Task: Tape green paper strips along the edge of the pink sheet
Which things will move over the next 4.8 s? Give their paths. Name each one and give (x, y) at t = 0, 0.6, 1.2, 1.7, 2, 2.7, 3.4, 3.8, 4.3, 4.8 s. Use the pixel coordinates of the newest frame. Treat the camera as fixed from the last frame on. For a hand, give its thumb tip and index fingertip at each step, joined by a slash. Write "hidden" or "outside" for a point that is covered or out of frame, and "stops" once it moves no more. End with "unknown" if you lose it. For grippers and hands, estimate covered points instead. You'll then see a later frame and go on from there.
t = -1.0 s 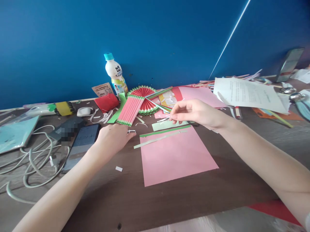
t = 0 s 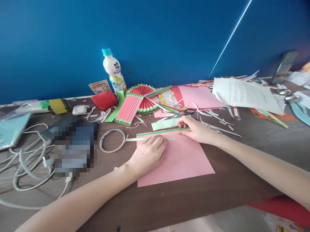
short piece of white tape: (173, 128) (169, 131) (169, 132) (168, 132) (170, 134) (170, 136) stops
right hand: (179, 133)/(178, 127) (175, 136)/(176, 130) (176, 135)/(175, 130) (174, 129)/(177, 132) (174, 133)/(177, 137) (177, 132)/(179, 137) (174, 133)/(176, 138) (173, 134)/(176, 139) (174, 134)/(179, 140) (175, 134)/(180, 140)

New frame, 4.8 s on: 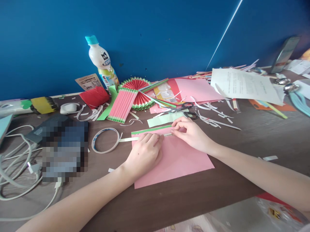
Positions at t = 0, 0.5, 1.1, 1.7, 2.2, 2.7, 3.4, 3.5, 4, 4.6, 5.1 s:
thin pale green paper strip: (146, 136) (146, 136) (146, 136) (146, 136) (146, 136) (147, 136) (150, 134) (154, 131) (161, 130) stops
left hand: (158, 145)/(163, 139) (158, 145)/(163, 140) (158, 145)/(163, 140) (158, 145)/(163, 140) (158, 145)/(163, 139) (159, 145)/(163, 139) (158, 146)/(165, 136) (158, 147)/(167, 136) (159, 148)/(168, 136) (160, 149)/(169, 136) (160, 144)/(166, 134)
right hand: (172, 131)/(177, 137) (172, 131)/(178, 137) (173, 132)/(179, 136) (174, 132)/(181, 136) (175, 132)/(181, 135) (177, 129)/(178, 126) (177, 132)/(179, 132) (180, 129)/(181, 130) (188, 118)/(187, 119) (186, 122)/(184, 124) (183, 126)/(181, 125)

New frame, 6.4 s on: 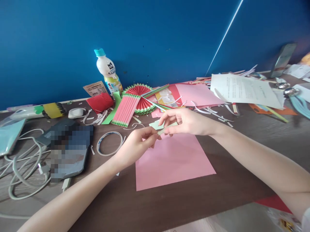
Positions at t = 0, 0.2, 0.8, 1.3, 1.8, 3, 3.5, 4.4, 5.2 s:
thin pale green paper strip: (160, 133) (160, 136) (164, 137) (164, 133) (161, 124) (158, 136) (159, 134) (159, 136) (159, 131)
left hand: (155, 137)/(158, 143) (155, 139)/(159, 144) (158, 140)/(160, 147) (156, 138)/(158, 144) (151, 134)/(150, 143) (159, 140)/(159, 146) (154, 134)/(157, 138) (155, 136)/(158, 139) (122, 117)/(123, 123)
right hand: (165, 133)/(160, 127) (163, 137)/(159, 131) (171, 137)/(161, 131) (175, 132)/(171, 130) (171, 111)/(167, 113) (163, 133)/(161, 137) (166, 135)/(164, 139) (165, 138)/(165, 145) (169, 132)/(169, 138)

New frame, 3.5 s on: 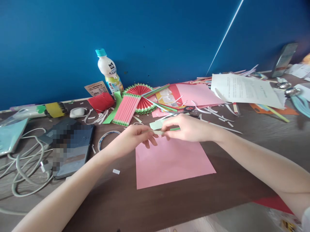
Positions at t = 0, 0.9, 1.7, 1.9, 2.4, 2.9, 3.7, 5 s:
thin pale green paper strip: (159, 133) (160, 135) (159, 130) (157, 133) (158, 135) (160, 132) (159, 130) (157, 123)
left hand: (155, 133)/(157, 137) (155, 135)/(158, 138) (123, 116)/(124, 122) (129, 116)/(134, 119) (151, 133)/(151, 141) (156, 136)/(157, 144) (157, 132)/(162, 134) (152, 126)/(157, 127)
right hand: (166, 134)/(164, 138) (165, 137)/(166, 144) (169, 131)/(169, 137) (168, 133)/(165, 139) (170, 133)/(167, 140) (166, 128)/(161, 129) (165, 127)/(160, 131) (185, 96)/(184, 100)

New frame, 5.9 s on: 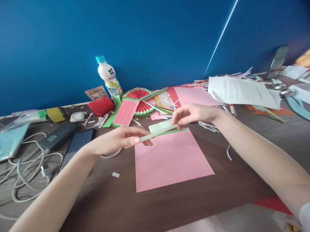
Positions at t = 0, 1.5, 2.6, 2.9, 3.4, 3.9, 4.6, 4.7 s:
thin pale green paper strip: (152, 135) (144, 158) (149, 136) (149, 137) (167, 148) (174, 150) (170, 147) (171, 148)
left hand: (144, 141)/(153, 140) (154, 138)/(160, 137) (151, 135)/(156, 140) (151, 135)/(157, 141) (154, 149)/(163, 151) (155, 147)/(153, 152) (155, 139)/(160, 142) (155, 142)/(160, 144)
right hand: (179, 125)/(174, 126) (160, 130)/(160, 136) (185, 99)/(180, 99) (181, 99)/(177, 104) (164, 138)/(169, 150) (165, 149)/(170, 153) (184, 144)/(188, 146) (186, 144)/(188, 146)

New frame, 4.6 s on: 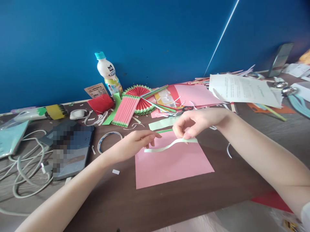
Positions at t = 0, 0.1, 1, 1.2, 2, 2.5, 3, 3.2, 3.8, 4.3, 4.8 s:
thin pale green paper strip: (170, 144) (171, 146) (164, 135) (163, 136) (163, 133) stops
left hand: (155, 136)/(160, 140) (155, 140)/(160, 142) (141, 137)/(143, 137) (140, 137)/(143, 134) (139, 136)/(140, 137) (139, 135)/(139, 136) stops
right hand: (185, 141)/(188, 143) (186, 141)/(189, 144) (178, 135)/(182, 135) (178, 134)/(183, 135) (178, 131)/(182, 132) stops

